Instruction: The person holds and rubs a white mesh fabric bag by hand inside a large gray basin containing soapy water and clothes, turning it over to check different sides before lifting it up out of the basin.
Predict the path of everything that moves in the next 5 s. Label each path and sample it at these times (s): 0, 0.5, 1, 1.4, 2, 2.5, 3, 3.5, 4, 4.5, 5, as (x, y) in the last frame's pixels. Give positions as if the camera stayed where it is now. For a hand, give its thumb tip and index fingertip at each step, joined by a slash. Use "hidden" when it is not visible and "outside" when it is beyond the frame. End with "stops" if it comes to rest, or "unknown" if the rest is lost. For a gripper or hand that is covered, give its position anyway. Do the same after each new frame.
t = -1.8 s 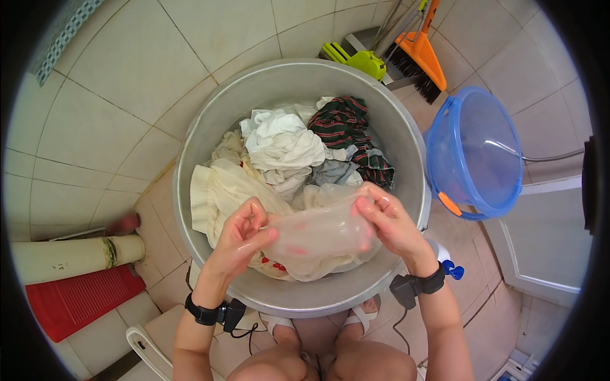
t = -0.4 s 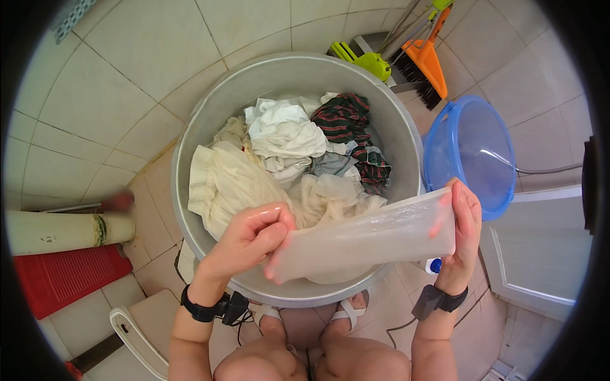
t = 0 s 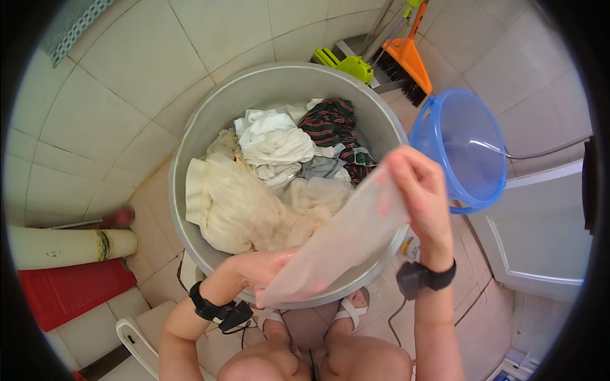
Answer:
cream garment with sheer mesh: (329, 240) (336, 221) (325, 226) (345, 234) (373, 238) (373, 238) (373, 237) (377, 236) (344, 224) (307, 213) (320, 223)
white soap bottle with blue pump: (412, 249) (412, 249) (412, 249) (412, 249) (430, 260) (424, 256) (423, 257) (429, 253) stops
left hand: (307, 285)/(328, 246) (323, 256)/(309, 198) (308, 216)/(321, 198) (351, 211)/(379, 199) (416, 231)/(434, 232) (419, 232)/(439, 233) (418, 231)/(438, 233) (388, 211)/(415, 208) (370, 200)/(404, 203) (342, 193)/(369, 184) (336, 195)/(366, 189)
right hand: (397, 158)/(387, 176) (312, 266)/(322, 259) (293, 286)/(297, 278) (433, 254)/(439, 248) (436, 264)/(437, 256) (433, 259)/(433, 256) (432, 259)/(433, 256) (448, 262)/(447, 258) (379, 246)/(402, 203) (342, 198)/(367, 185) (346, 204)/(354, 175)

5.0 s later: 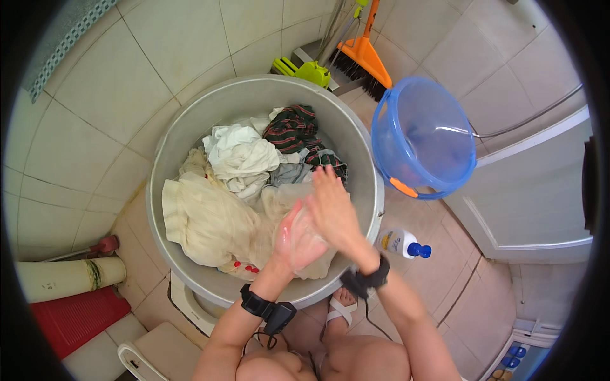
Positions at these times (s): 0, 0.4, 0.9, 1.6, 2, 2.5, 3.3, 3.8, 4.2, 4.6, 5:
cream garment with sheer mesh: (286, 229) (269, 226) (299, 227) (273, 217) (269, 219) (269, 220) (305, 228) (271, 217) (271, 219) (269, 219) (298, 237)
left hand: (296, 199)/(326, 189) (276, 196)/(316, 187) (302, 218)/(326, 209) (291, 196)/(297, 217) (295, 201)/(298, 216) (295, 205)/(298, 214) (278, 204)/(281, 213) (294, 203)/(299, 217) (295, 211)/(299, 218) (290, 206)/(296, 216) (277, 196)/(283, 213)
right hand: (308, 206)/(311, 177) (287, 224)/(292, 193) (316, 208)/(311, 205) (289, 215)/(299, 223) (291, 209)/(299, 225) (291, 207)/(300, 223) (355, 179)/(339, 192) (288, 213)/(296, 206) (289, 207)/(296, 219) (288, 211)/(295, 216) (324, 210)/(316, 221)

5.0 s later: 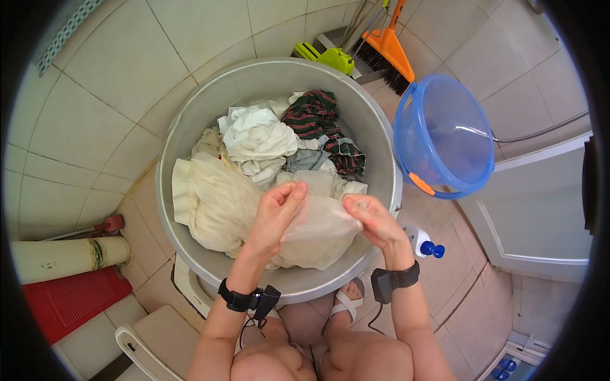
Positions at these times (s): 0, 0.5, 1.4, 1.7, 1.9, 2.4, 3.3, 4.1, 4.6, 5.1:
cream garment with sheer mesh: (316, 227) (315, 224) (285, 211) (283, 206) (291, 205) (293, 205) (319, 218) (290, 204) (283, 203) (321, 216)
left hand: (298, 182)/(303, 201) (295, 180)/(302, 196) (308, 192)/(313, 202) (307, 189)/(310, 201) (315, 197)/(318, 208) (311, 195)/(314, 206) (290, 180)/(297, 199) (307, 184)/(311, 201) (304, 187)/(310, 200) (298, 181)/(304, 197)
right hand: (346, 201)/(335, 211) (335, 204)/(326, 214) (310, 197)/(316, 208) (309, 200)/(313, 209) (312, 196)/(317, 209) (317, 190)/(321, 202) (362, 177)/(342, 187) (306, 199)/(310, 215) (310, 195)/(313, 208) (360, 172)/(346, 185)

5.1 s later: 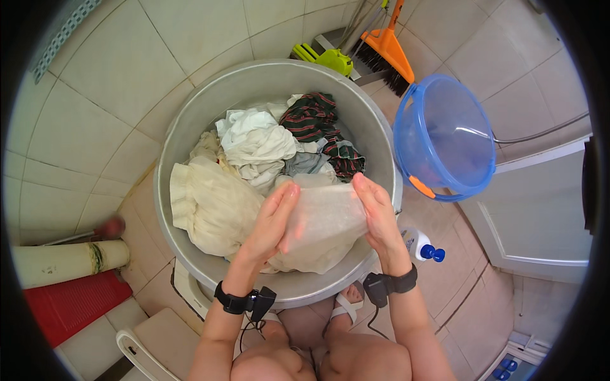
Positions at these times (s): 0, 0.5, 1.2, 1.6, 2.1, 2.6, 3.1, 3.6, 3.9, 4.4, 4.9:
cream garment with sheer mesh: (320, 221) (317, 227) (282, 207) (285, 211) (292, 209) (288, 209) (282, 208) (318, 225) (317, 226) (314, 205) (287, 203)
left hand: (297, 186)/(302, 202) (293, 200)/(293, 212) (306, 194)/(311, 214) (311, 199)/(313, 213) (316, 205)/(315, 216) (310, 201)/(312, 212) (308, 194)/(317, 202) (291, 193)/(293, 211) (281, 190)/(283, 210) (302, 188)/(310, 205) (305, 192)/(315, 203)
right hand: (360, 175)/(346, 189) (366, 196)/(349, 204) (303, 214)/(312, 226) (313, 199)/(320, 217) (315, 195)/(322, 210) (312, 198)/(316, 216) (312, 198)/(316, 207) (371, 183)/(356, 202) (374, 186)/(359, 201) (311, 218)/(314, 227) (309, 201)/(314, 214)

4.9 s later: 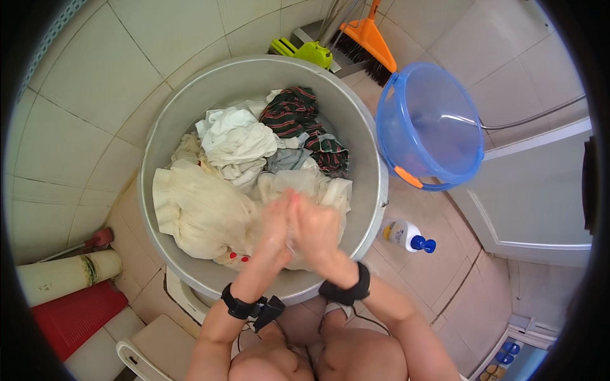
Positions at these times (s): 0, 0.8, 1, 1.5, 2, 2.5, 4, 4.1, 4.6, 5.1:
cream garment with sheer mesh: (272, 202) (305, 223) (304, 222) (297, 209) (268, 212) (276, 210) (286, 234) (286, 235) (297, 230) (321, 242)
left hand: (290, 190)/(300, 200) (291, 232)/(289, 238) (279, 204)/(284, 217) (283, 188)/(292, 202) (288, 191)/(295, 205) (296, 189)/(303, 199) (290, 193)/(286, 203) (295, 192)/(291, 199) (298, 202)/(285, 205) (321, 238)/(320, 217)
right hand: (293, 199)/(300, 212) (362, 187)/(347, 200) (363, 182)/(350, 194) (281, 238)/(296, 239) (291, 198)/(301, 214) (297, 197)/(307, 212) (301, 242)/(299, 216) (301, 238)/(300, 226) (352, 202)/(347, 194) (385, 257)/(367, 217)

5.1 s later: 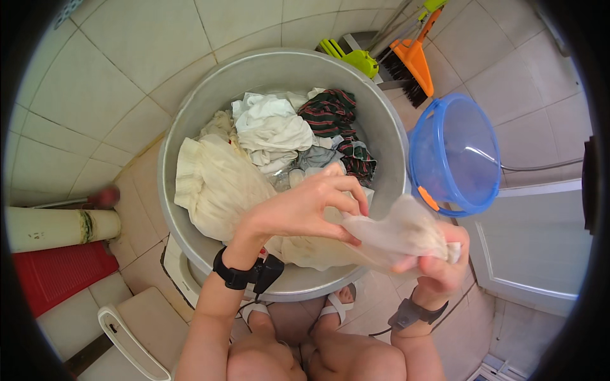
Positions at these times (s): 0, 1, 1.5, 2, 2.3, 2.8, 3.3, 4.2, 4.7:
cream garment with sheer mesh: (357, 240) (310, 202) (321, 214) (326, 224) (320, 212) (307, 212) (311, 220) (312, 221) (296, 210)
left hand: (353, 237)/(354, 217) (325, 184)/(330, 200) (290, 170)/(294, 183) (329, 199)/(333, 174) (287, 177)/(301, 163) (233, 156)/(250, 130) (244, 177)/(265, 147) (297, 181)/(305, 193) (313, 184)/(319, 209)
right hand: (420, 260)/(407, 223) (318, 202)/(322, 216) (361, 173)/(354, 180) (354, 198)/(340, 167) (361, 187)/(353, 172) (376, 203)/(364, 213) (384, 197)/(366, 205) (328, 210)/(328, 211) (318, 193)/(321, 211)

